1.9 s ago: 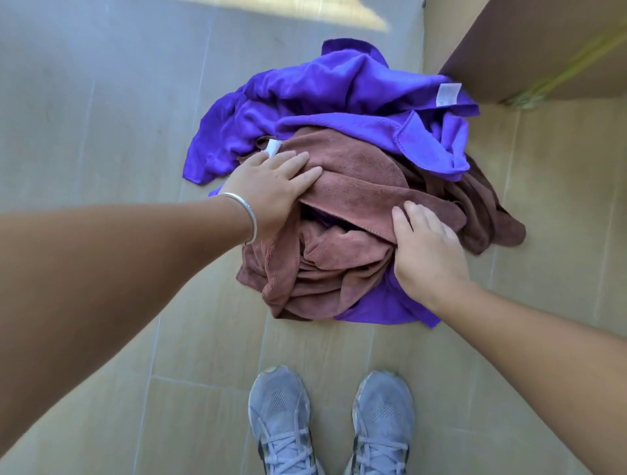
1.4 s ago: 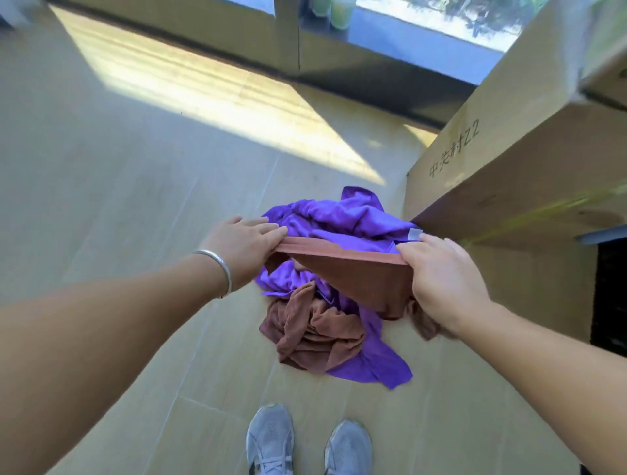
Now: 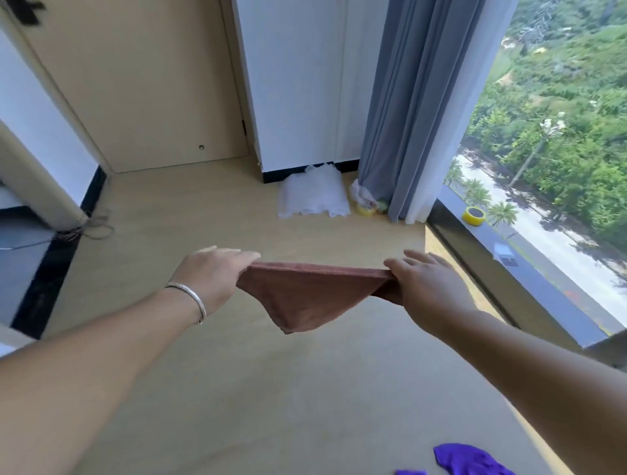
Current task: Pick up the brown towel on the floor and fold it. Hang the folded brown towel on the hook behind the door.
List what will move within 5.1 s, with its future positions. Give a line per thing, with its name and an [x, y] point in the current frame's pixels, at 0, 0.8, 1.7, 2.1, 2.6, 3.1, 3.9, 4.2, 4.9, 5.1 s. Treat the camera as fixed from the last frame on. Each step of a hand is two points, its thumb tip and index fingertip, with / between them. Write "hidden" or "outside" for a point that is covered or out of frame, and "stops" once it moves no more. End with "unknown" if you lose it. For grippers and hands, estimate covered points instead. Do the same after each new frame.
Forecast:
brown towel: [312, 292] outside [213, 451] [178, 389] outside outside outside outside outside outside
left hand: [230, 267]/[256, 253] outside [102, 409]/[113, 407] [20, 378]/[51, 372] outside outside outside outside outside outside
right hand: [380, 281]/[383, 266] outside [315, 364]/[302, 366] [297, 320]/[281, 318] outside outside outside/[318, 472] outside outside outside

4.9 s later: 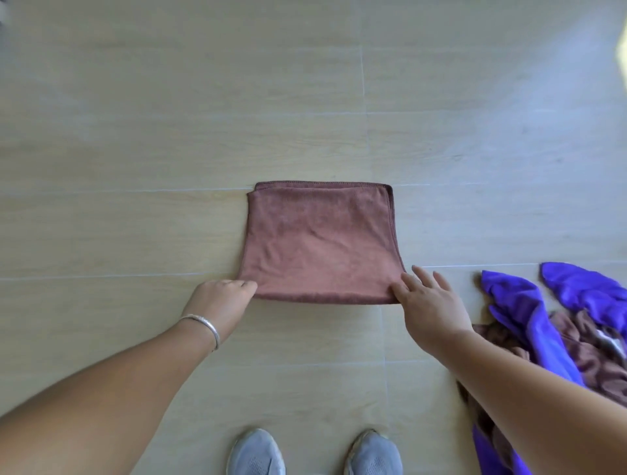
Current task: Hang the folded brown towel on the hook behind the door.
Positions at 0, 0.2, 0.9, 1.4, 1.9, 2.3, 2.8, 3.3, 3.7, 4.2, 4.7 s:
left hand: [231, 294]/[248, 284] [215, 271]/[237, 261] unknown
right hand: [413, 296]/[393, 280] [447, 267]/[418, 261] unknown

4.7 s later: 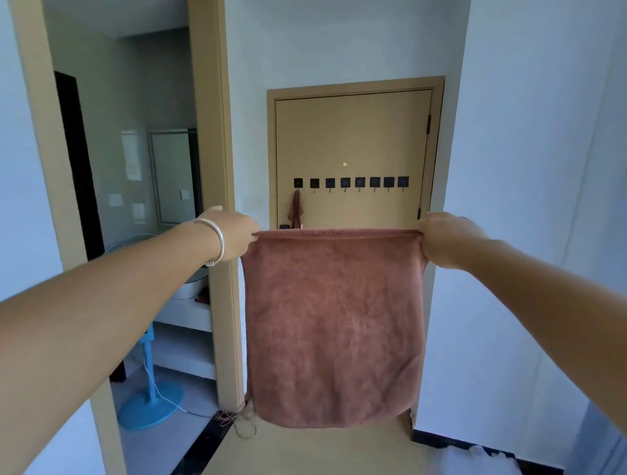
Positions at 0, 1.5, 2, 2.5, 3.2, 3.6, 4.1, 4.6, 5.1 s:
brown towel: [334, 327] [301, 225] [314, 211] [306, 204] [300, 197] [306, 195] [307, 200] stops
left hand: [251, 234]/[251, 235] [266, 211]/[266, 216] [283, 202]/[282, 207] [286, 196]/[289, 199] [303, 194]/[298, 195] [304, 192]/[307, 187] [307, 206]/[310, 202] [303, 200]/[307, 201] [341, 190]/[343, 182]
right hand: [433, 235]/[423, 244] [345, 211]/[341, 212] [344, 201]/[341, 203] [337, 195]/[331, 197] [324, 194]/[318, 190] [323, 193]/[320, 186] [316, 206]/[315, 199] [323, 201]/[320, 198] [355, 188]/[356, 182]

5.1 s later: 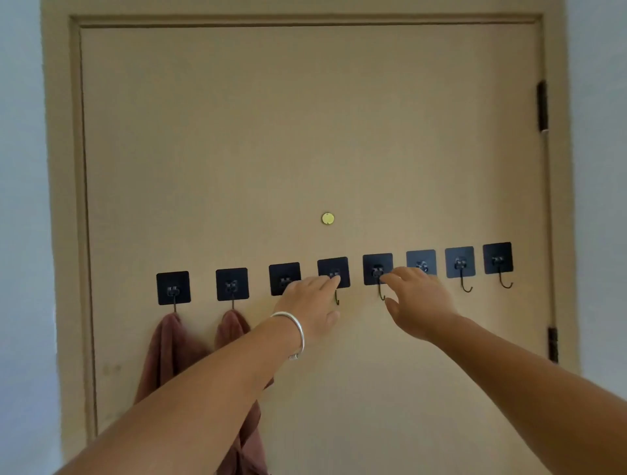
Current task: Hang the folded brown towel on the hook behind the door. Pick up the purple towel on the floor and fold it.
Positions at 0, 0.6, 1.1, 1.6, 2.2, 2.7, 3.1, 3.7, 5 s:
left hand: [337, 307]/[336, 275] [532, 328]/[529, 288] outside unknown
right hand: [385, 295]/[380, 272] [610, 329]/[606, 293] outside unknown

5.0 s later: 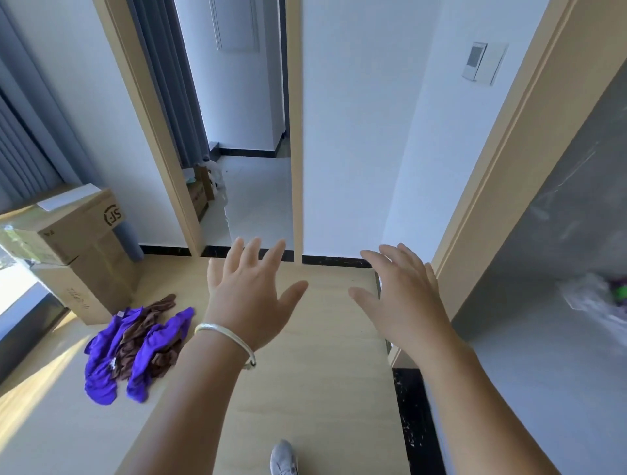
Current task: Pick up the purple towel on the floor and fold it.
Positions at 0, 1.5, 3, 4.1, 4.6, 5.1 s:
purple towel: [110, 345] [110, 345] [110, 345] [110, 345] [107, 352] [116, 315]
left hand: [305, 274]/[281, 231] [230, 135]/[211, 122] [107, 221]/[83, 228] [136, 317]/[124, 314] [131, 319]/[130, 322] [118, 307]/[96, 307]
right hand: [353, 284]/[361, 248] [270, 135]/[267, 125] [127, 200]/[111, 201] [147, 301]/[136, 303] [140, 314]/[135, 316] [115, 295]/[117, 294]

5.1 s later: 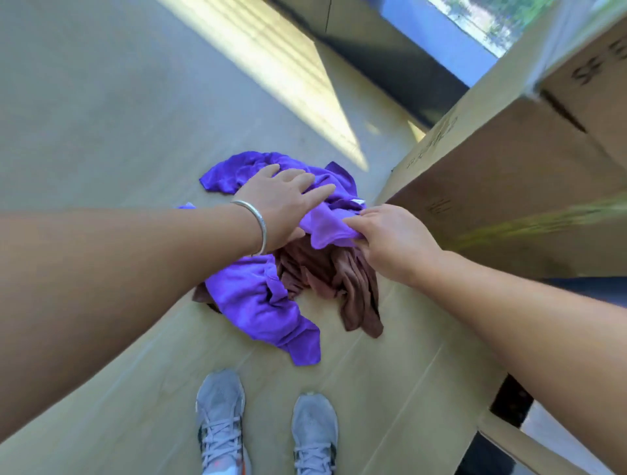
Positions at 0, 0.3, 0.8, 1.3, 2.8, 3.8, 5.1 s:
purple towel: [328, 220] [304, 153] hidden hidden hidden outside [23, 362]
left hand: [307, 231]/[331, 179] [284, 203]/[304, 107] unknown
right hand: [350, 233]/[358, 238] [338, 124]/[320, 133] unknown

